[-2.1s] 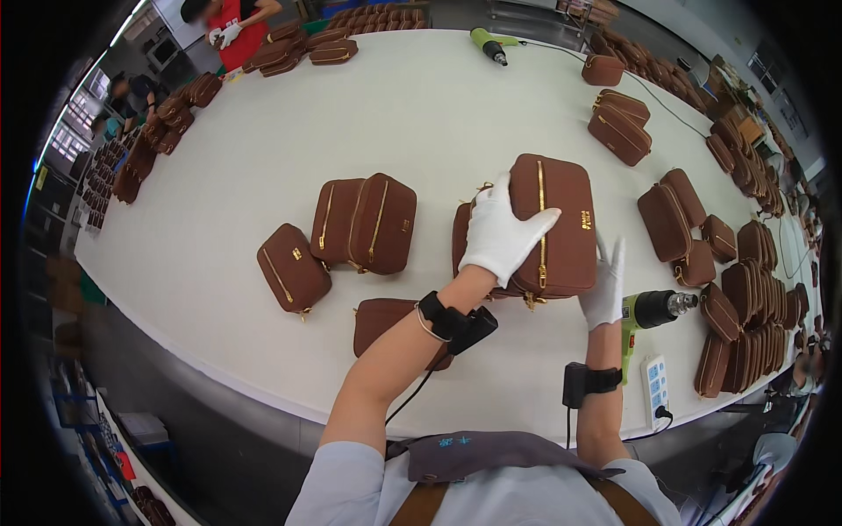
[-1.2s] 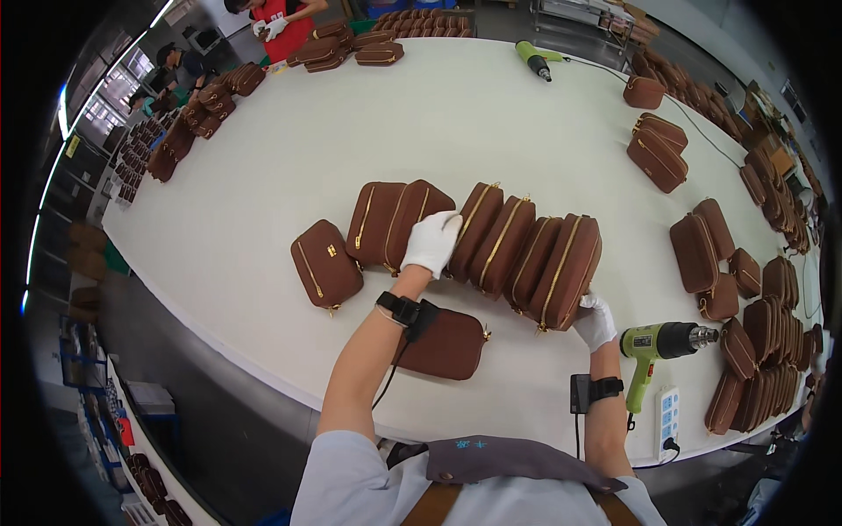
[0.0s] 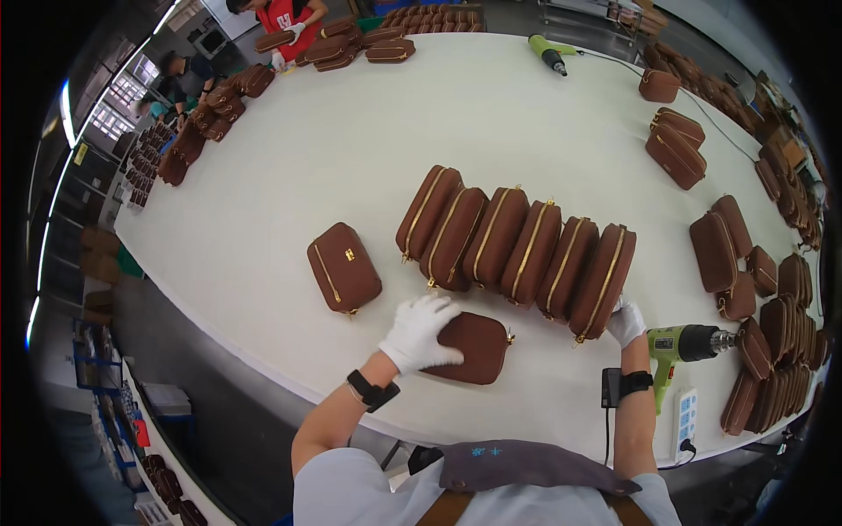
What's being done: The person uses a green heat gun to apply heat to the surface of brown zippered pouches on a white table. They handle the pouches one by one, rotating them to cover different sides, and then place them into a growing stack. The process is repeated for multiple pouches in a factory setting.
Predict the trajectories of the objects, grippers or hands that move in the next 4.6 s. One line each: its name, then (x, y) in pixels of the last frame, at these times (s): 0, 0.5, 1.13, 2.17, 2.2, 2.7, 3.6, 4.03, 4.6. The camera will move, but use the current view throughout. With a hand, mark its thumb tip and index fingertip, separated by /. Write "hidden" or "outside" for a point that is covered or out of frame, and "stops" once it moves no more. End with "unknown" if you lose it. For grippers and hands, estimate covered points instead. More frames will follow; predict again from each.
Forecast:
brown zippered pouch: (603, 281) (601, 279) (621, 288) (606, 282) (604, 281) (418, 295) (234, 182) stops
brown zippered pouch: (567, 268) (565, 265) (589, 272) (576, 271) (574, 270) (412, 272) (243, 162) stops
brown zippered pouch: (531, 252) (531, 252) (531, 252) (535, 253) (533, 253) (382, 246) (244, 147) stops
brown zippered pouch: (496, 237) (496, 237) (496, 237) (505, 243) (503, 242) (372, 226) (250, 132) stops
brown zippered pouch: (454, 238) (454, 238) (454, 238) (466, 242) (465, 243) (354, 220) (255, 121) stops
brown zippered pouch: (429, 212) (429, 212) (429, 212) (445, 217) (444, 216) (349, 191) (266, 107) stops
brown zippered pouch: (460, 347) (470, 400) (413, 201) (420, 206) (419, 206) (343, 174) (273, 96) stops
brown zippered pouch: (343, 267) (343, 267) (343, 267) (404, 175) (403, 176) (337, 154) (284, 86) stops
left hand: (452, 343)/(449, 297) (469, 396)/(450, 358) (421, 203)/(404, 186) (400, 173)/(393, 175) (400, 173)/(394, 175) (328, 151)/(327, 150) (238, 251)/(234, 245) (253, 217)/(242, 209) (243, 178)/(232, 180)
right hand: (612, 307)/(604, 282) (611, 303)/(605, 283) (636, 297)/(626, 293) (639, 298)/(630, 295) (637, 297)/(628, 294) (454, 328)/(469, 305) (240, 197)/(259, 204) (258, 244)/(272, 251) (442, 388)/(458, 389)

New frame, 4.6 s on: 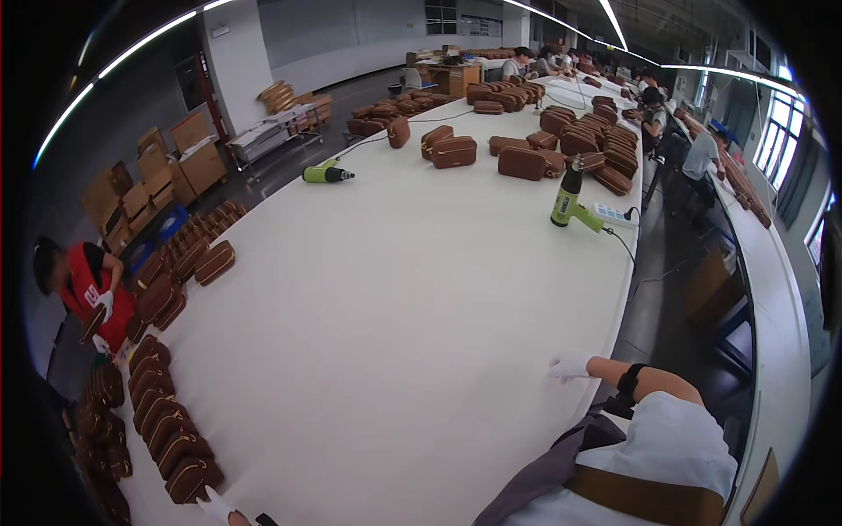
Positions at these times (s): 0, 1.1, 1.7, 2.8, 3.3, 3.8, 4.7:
green heat gun: (567, 199) (571, 195) (613, 134) (599, 131) (613, 136) (619, 136) (631, 136)
brown zippered pouch: (437, 138) (437, 138) (437, 138) (467, 206) (525, 287) stops
brown zippered pouch: (521, 163) (521, 163) (521, 163) (518, 190) (519, 238) stops
brown zippered pouch: (509, 145) (509, 145) (509, 145) (509, 145) (509, 145) (485, 150) (476, 153)
brown zippered pouch: (542, 141) (542, 141) (542, 141) (542, 141) (546, 141) (495, 163) (496, 196)
brown zippered pouch: (551, 162) (551, 162) (551, 162) (551, 162) (551, 162) (551, 162) (534, 176)
left hand: (200, 480)/(190, 492) (464, 347)/(449, 347) (463, 176)/(445, 181) (494, 184)/(474, 181) (555, 151)/(543, 133) (509, 169)/(480, 158) (572, 177)/(553, 185)
right hand: (550, 375)/(551, 370) (582, 241)/(582, 241) (623, 172)/(621, 168) (617, 167)/(614, 163) (630, 172)/(629, 167) (633, 175)/(631, 171) (644, 178)/(640, 175)

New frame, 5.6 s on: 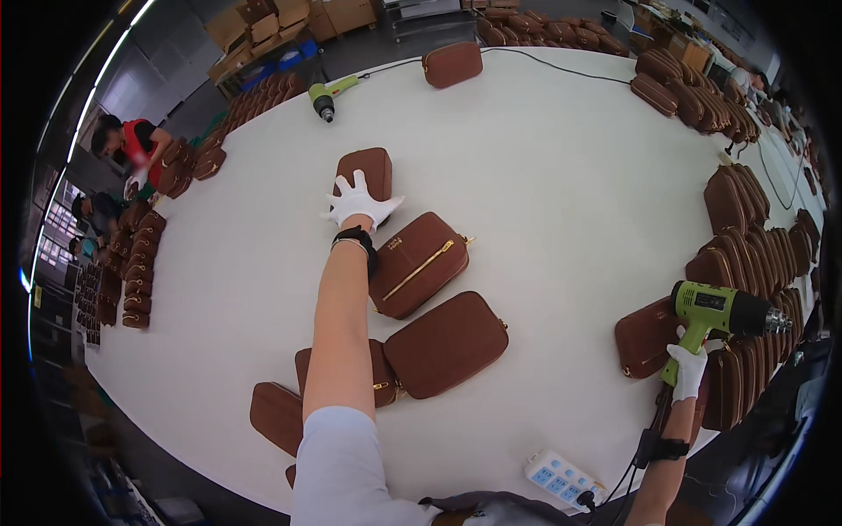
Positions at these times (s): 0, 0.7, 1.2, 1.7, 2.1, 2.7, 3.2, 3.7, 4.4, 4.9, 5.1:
green heat gun: (717, 308) (627, 292) (601, 353) (388, 461) (325, 485) (282, 489) (291, 503) (319, 501) stops
brown zippered pouch: (364, 180) (224, 316) (280, 478) (260, 473) (246, 473) (263, 470) (255, 475) stops
left hand: (394, 200)/(354, 172) (204, 325)/(229, 313) (269, 490)/(283, 475) (256, 469)/(264, 454) (270, 486)/(281, 473) (247, 468)/(255, 461) (264, 479)/(267, 470) (266, 482)/(274, 474) (271, 481)/(274, 473) stops
right hand: (671, 349)/(688, 325) (593, 371)/(603, 325) (577, 425)/(591, 404) (405, 520)/(411, 495) outside/(351, 524) outside/(309, 521) outside outside outside outside/(336, 522) outside/(342, 521)

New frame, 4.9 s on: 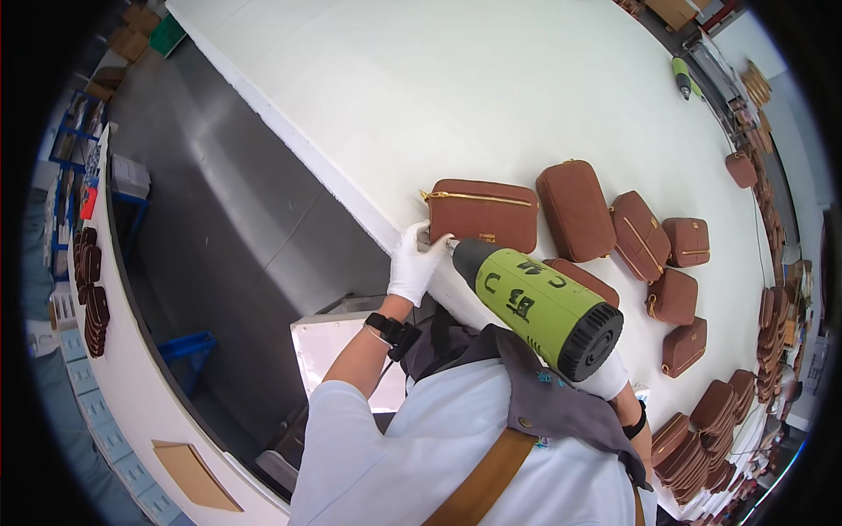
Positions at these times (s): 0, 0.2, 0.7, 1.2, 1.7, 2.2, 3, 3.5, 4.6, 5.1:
green heat gun: (531, 301) (538, 302) (542, 298) (523, 303) (528, 283) (542, 307) (543, 305) (539, 303) (564, 280) (570, 281)
brown zippered pouch: (483, 217) (482, 216) (485, 216) (492, 213) (474, 200) (493, 208) stops
left hand: (441, 236)/(427, 225) (426, 234)/(424, 230) (443, 245)/(431, 238) (431, 239)/(424, 239) (408, 233)/(407, 209) (425, 239)/(421, 232) (454, 238)/(430, 247) (437, 256)/(428, 249) (407, 249)/(396, 256) (370, 220)/(364, 215)
right hand: (551, 366)/(546, 335) (555, 370)/(553, 339) (555, 361)/(553, 341) (538, 358)/(539, 338) (539, 350)/(540, 312) (557, 358)/(558, 343) (555, 369)/(564, 330) (552, 354)/(553, 336) (567, 348)/(569, 303) (569, 336)/(571, 326)

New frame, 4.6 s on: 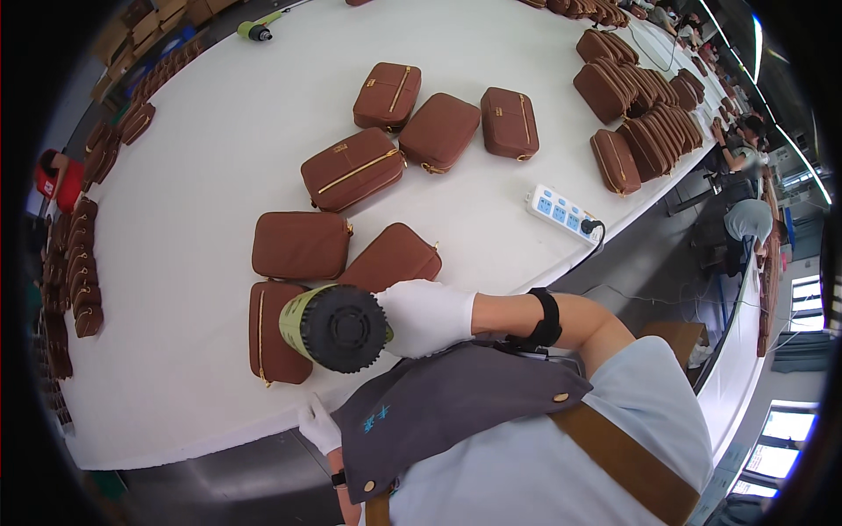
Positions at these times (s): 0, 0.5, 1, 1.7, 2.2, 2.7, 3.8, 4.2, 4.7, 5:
green heat gun: (329, 326) (328, 325) (345, 331) (384, 302) (438, 255) (334, 343) (290, 270) (308, 284) (335, 263) (360, 274)
left hand: (312, 398)/(318, 407) (282, 418)/(281, 415) (276, 403)/(273, 398) (289, 400)/(279, 397) (325, 412)/(320, 411) (300, 395)/(297, 393) (259, 345)/(264, 347) (261, 336)/(268, 342) (302, 311)/(270, 277) (295, 280)/(281, 278)
right hand: (400, 341)/(362, 315) (384, 340)/(381, 326) (408, 351)/(402, 340) (446, 329)/(422, 308) (479, 303)/(466, 280) (391, 370)/(376, 349) (334, 331)/(331, 306) (352, 341)/(347, 313) (371, 325)/(370, 299) (395, 336)/(392, 301)

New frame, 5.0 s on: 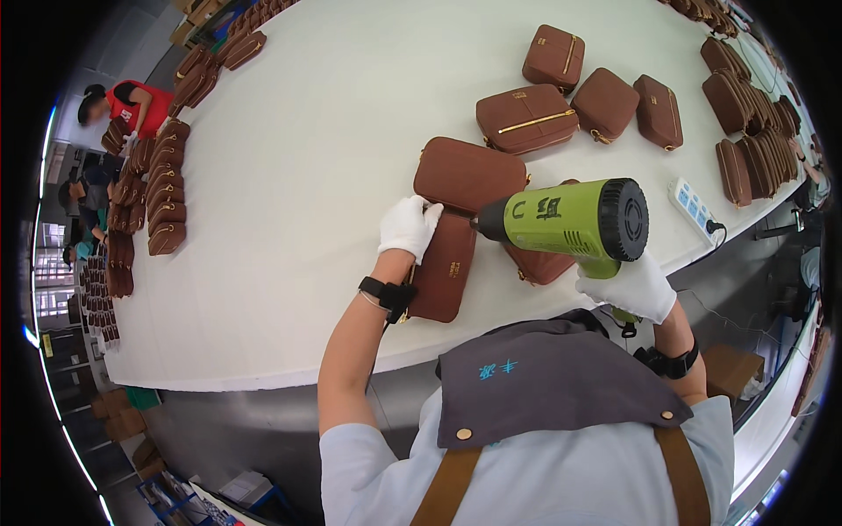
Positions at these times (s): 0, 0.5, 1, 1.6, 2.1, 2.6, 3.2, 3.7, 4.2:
green heat gun: (560, 218) (558, 233) (544, 224) (560, 235) (581, 195) (569, 200) (537, 246) (482, 247) (458, 204)
brown zippered pouch: (439, 266) (436, 266) (440, 264) (441, 265) (417, 216) (402, 218) (383, 253) (394, 260) (394, 260)
left hand: (453, 214)/(432, 210) (416, 196)/(411, 210) (447, 238)/(414, 204) (454, 229)/(421, 209) (425, 224)/(372, 165) (400, 246)/(357, 181) (371, 300)/(339, 266) (350, 282)/(369, 268) (348, 282)/(369, 267)
right hand: (586, 284)/(583, 251) (585, 297)/(581, 262) (574, 282)/(571, 256) (587, 302)/(587, 272) (602, 276)/(602, 234) (592, 284)/(592, 246) (575, 308)/(570, 272) (527, 308)/(526, 284) (502, 261)/(507, 248)

